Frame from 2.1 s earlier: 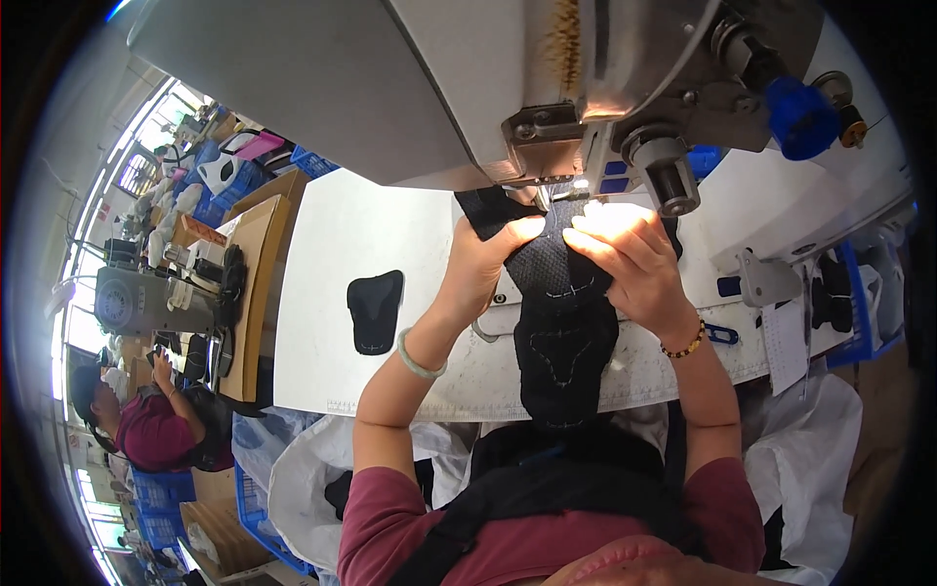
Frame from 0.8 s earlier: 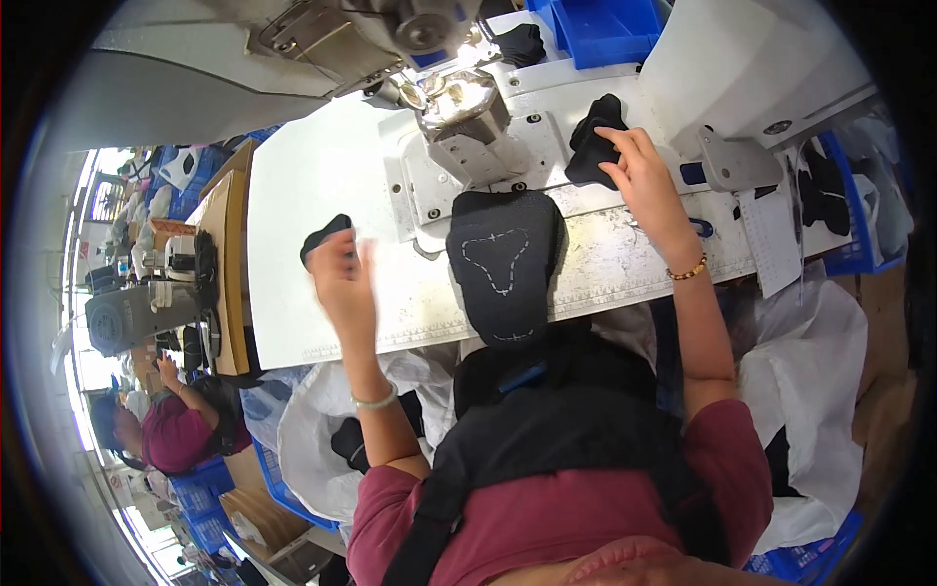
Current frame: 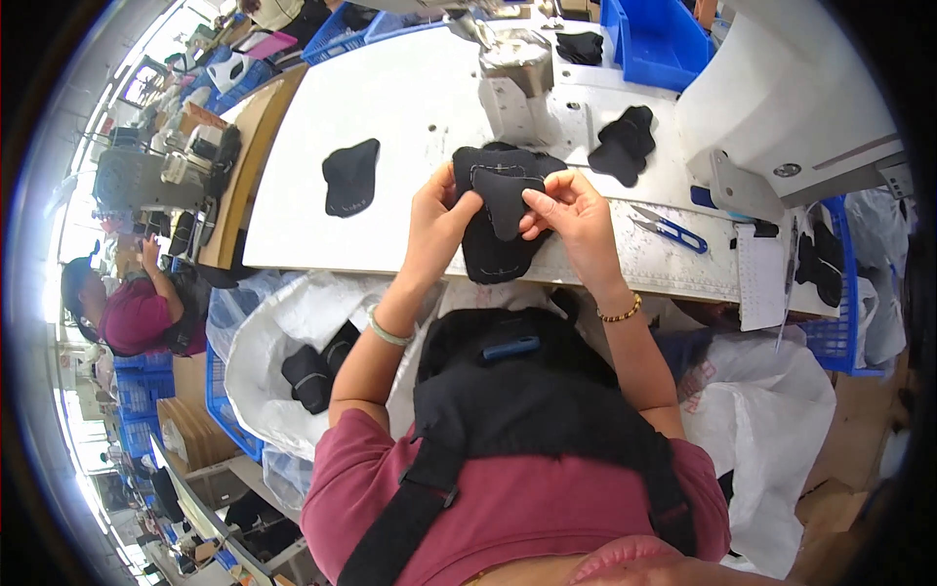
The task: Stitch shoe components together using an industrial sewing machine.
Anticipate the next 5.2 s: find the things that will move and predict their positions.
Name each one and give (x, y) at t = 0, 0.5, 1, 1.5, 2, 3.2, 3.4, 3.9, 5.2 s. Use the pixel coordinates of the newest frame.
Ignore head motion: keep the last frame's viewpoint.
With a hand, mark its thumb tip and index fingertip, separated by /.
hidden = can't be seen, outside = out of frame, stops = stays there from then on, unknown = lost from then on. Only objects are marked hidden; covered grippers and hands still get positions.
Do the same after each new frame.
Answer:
black mesh shoe tongue: (498, 212) (486, 143) (488, 136) (490, 138) (480, 124) (483, 86) (483, 83) (482, 87) (482, 73)
black T-shaped patch: (505, 195) (486, 125) (490, 118) (493, 115) (469, 98) (463, 53) (461, 55) (455, 55) (439, 51)
left hand: (483, 196)/(480, 183) (498, 122)/(509, 124) (500, 124)/(506, 123) (506, 120)/(507, 116) (486, 99)/(488, 94) (472, 54)/(483, 48) (478, 69)/(487, 67) (476, 71)/(483, 60) (473, 62)/(479, 54)
right hand: (531, 193)/(542, 192) (520, 133)/(540, 131) (528, 122)/(543, 122) (532, 118)/(552, 119) (520, 156)/(492, 158) (502, 117)/(496, 77) (514, 118)/(511, 83) (521, 117)/(502, 88) (555, 111)/(520, 80)

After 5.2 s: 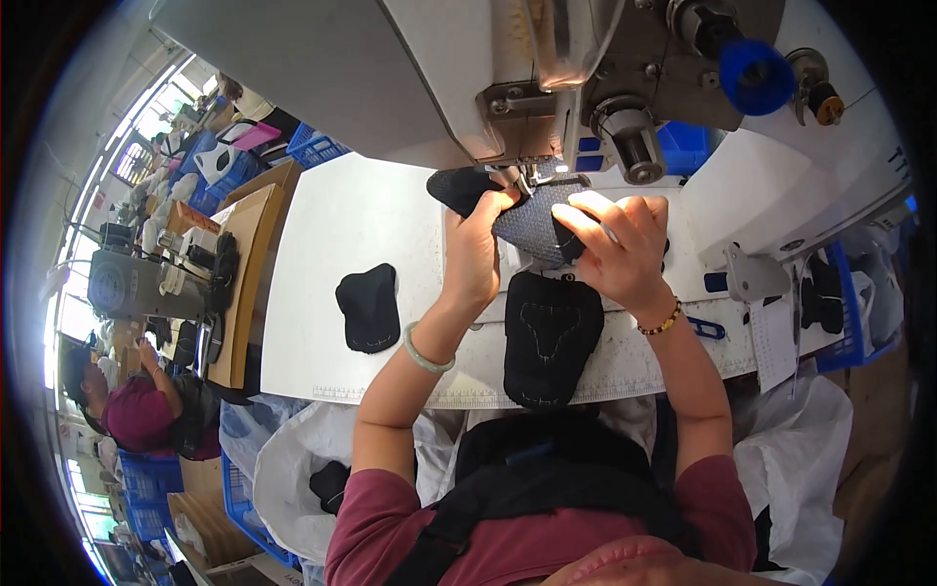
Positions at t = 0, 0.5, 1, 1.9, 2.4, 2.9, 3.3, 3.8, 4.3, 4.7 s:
black mesh shoe tongue: (524, 214) (523, 210) (514, 211) (523, 227) (529, 223) (541, 219) (547, 223) (538, 216) (525, 211) (531, 207)
black T-shaped patch: (477, 190) (483, 209) (487, 217) (511, 230) (521, 226) (552, 228) (551, 220) (536, 214) (521, 200) (518, 198)
left hand: (505, 193)/(511, 183) (514, 203)/(525, 195) (521, 217)/(521, 196) (504, 210)/(508, 199) (459, 260)/(444, 220) (524, 250)/(533, 209) (527, 249)/(543, 232) (507, 226)/(528, 205) (498, 209)/(510, 195) (495, 209)/(510, 198)
right hand: (589, 239)/(558, 214) (575, 224)/(564, 216) (594, 199)/(576, 185) (585, 228)/(584, 214) (584, 236)/(569, 230) (587, 231)/(575, 223) (586, 237)/(574, 228) (569, 235)/(561, 221) (550, 233)/(548, 209) (551, 226)/(556, 197)

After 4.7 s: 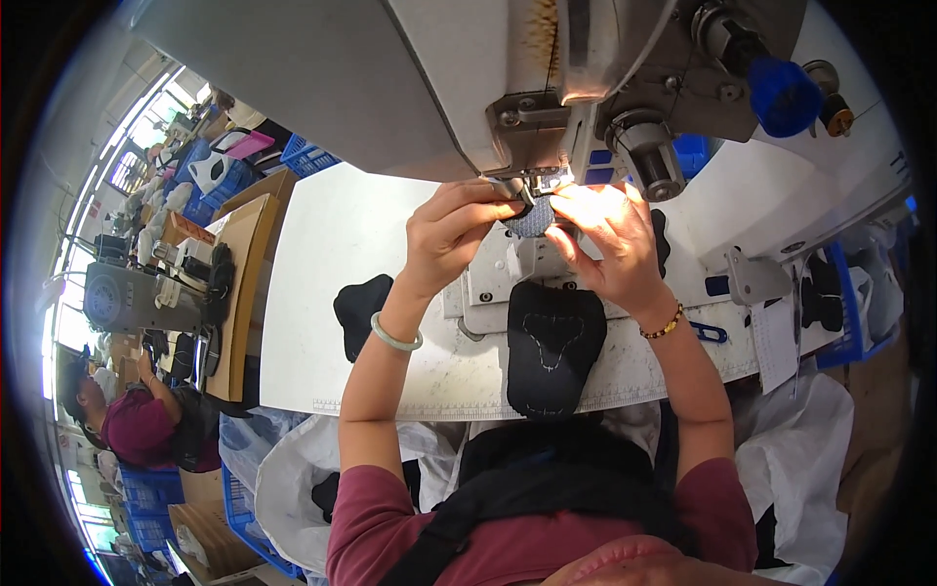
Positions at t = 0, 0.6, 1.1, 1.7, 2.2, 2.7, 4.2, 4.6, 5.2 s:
black mesh shoe tongue: (533, 217) (542, 218) (542, 214) (533, 249) (550, 248) (535, 231) (491, 221) (491, 226) (511, 248)
black T-shaped patch: (520, 208) hidden hidden (526, 260) (550, 249) (534, 227) hidden hidden (496, 210)
left hand: (496, 219)/(511, 207) (503, 235)/(529, 215) (513, 243)/(532, 226) (510, 267)/(534, 227) (519, 267)/(539, 225) (507, 239)/(524, 212) (490, 188)/(509, 186) (497, 196)/(510, 186) (500, 210)/(509, 198)
right hand: (554, 236)/(559, 207) (554, 245)/(551, 224) (563, 232)/(561, 214) (557, 268)/(554, 252) (575, 261)/(569, 246) (573, 252)/(556, 234) (556, 246)/(546, 220) (547, 249)/(529, 223) (551, 268)/(528, 246)

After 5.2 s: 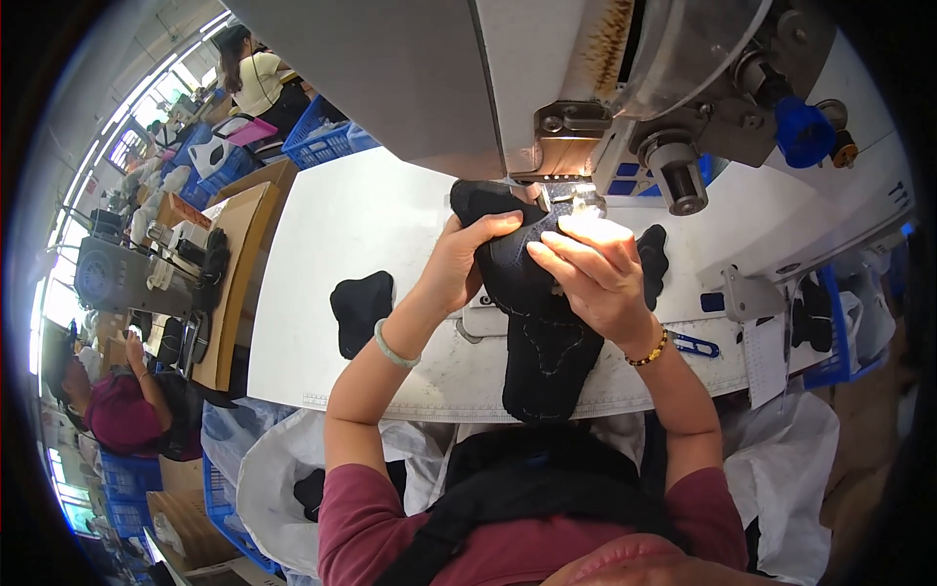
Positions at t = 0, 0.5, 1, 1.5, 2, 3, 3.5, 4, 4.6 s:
black mesh shoe tongue: (518, 252) (531, 257) (562, 256) (553, 253) (538, 247) (538, 247) (419, 208) (369, 312) (369, 312)
black T-shaped patch: (505, 214) (507, 237) (534, 244) (514, 234) (509, 211) (505, 207) (406, 191) (369, 296) (369, 296)
black T-shaped patch: (653, 264) (653, 264) (653, 264) (653, 264) (653, 264) (653, 264) (653, 264) (653, 264) (676, 289)
left hand: (510, 214)/(518, 203) (516, 237)/(521, 218) (557, 252)/(558, 241) (543, 234)/(542, 222) (520, 216)/(524, 201) (514, 212)/(523, 202) (387, 198)/(388, 192) (364, 291)/(336, 284) (529, 345)/(513, 325)
right hand: (555, 274)/(536, 251) (582, 275)/(559, 253) (599, 250)/(591, 229) (592, 257)/(583, 229) (590, 259)/(572, 236) (596, 255)/(575, 233) (669, 218)/(670, 203) (641, 298)/(646, 261) (637, 301)/(648, 280)

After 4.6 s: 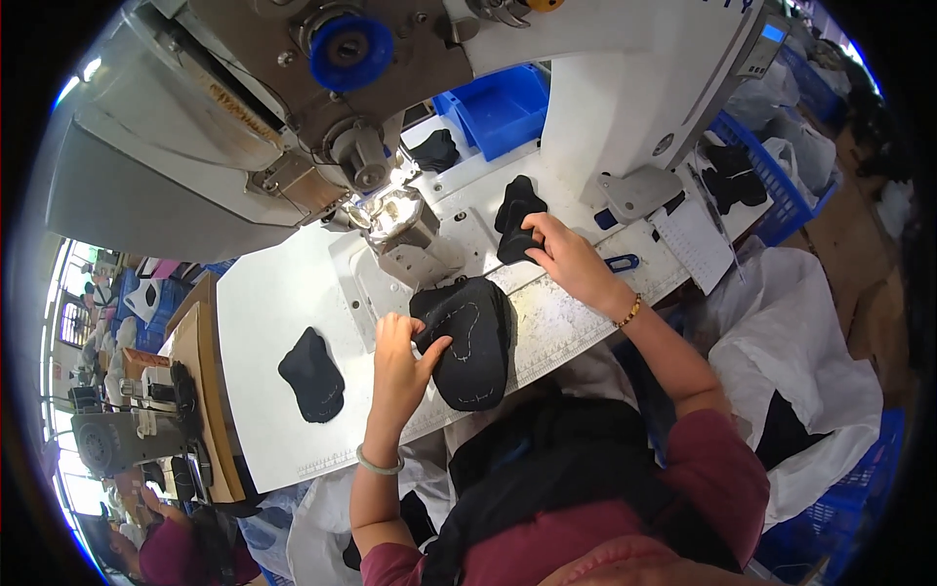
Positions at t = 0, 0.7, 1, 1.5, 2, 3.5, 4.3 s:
black mesh shoe tongue: (463, 343) (406, 292) (412, 293) (407, 292) (403, 304) (372, 264) (377, 266)
black T-shaped patch: (517, 230) (417, 293) (418, 286) (404, 280) (390, 284) (347, 242) (341, 247)
left hand: (444, 342)/(421, 332) (420, 296)/(422, 270) (423, 289)/(434, 276) (422, 287)/(432, 275) (403, 285)/(417, 274) (356, 233)/(367, 221) (367, 241)/(377, 233)
right hand: (530, 254)/(528, 230) (443, 285)/(462, 273) (447, 277)/(461, 272) (435, 274)/(459, 274) (462, 248)/(478, 240) (412, 270)/(386, 244) (430, 254)/(397, 250)

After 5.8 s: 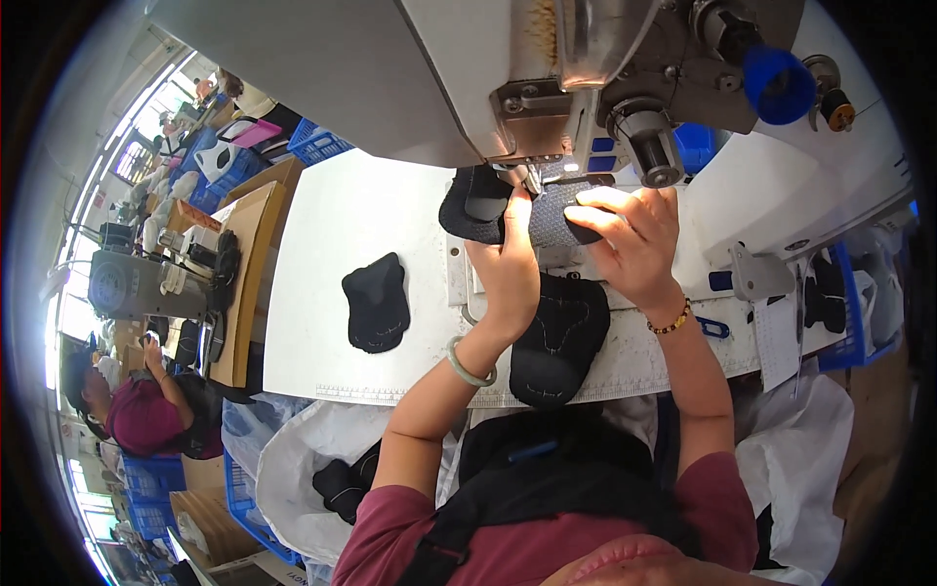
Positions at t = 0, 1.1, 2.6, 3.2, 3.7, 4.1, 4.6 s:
black mesh shoe tongue: (524, 212) (529, 219) (544, 218) (553, 219) (551, 217) (535, 217) (531, 205)
black T-shaped patch: (486, 205) (503, 219) (549, 226) (560, 220) (556, 217) (535, 207) (521, 198)
left hand: (521, 195)/(523, 183) (502, 192)/(506, 180) (523, 252)/(513, 189) (531, 248)/(548, 223) (527, 228)/(542, 213) (512, 215)/(525, 201) (495, 202)/(512, 191)
right hand: (586, 227)/(574, 213) (610, 228)/(623, 223) (586, 239)/(581, 233) (588, 234)/(583, 226) (587, 230)/(580, 222) (567, 234)/(558, 218) (561, 224)/(558, 200)

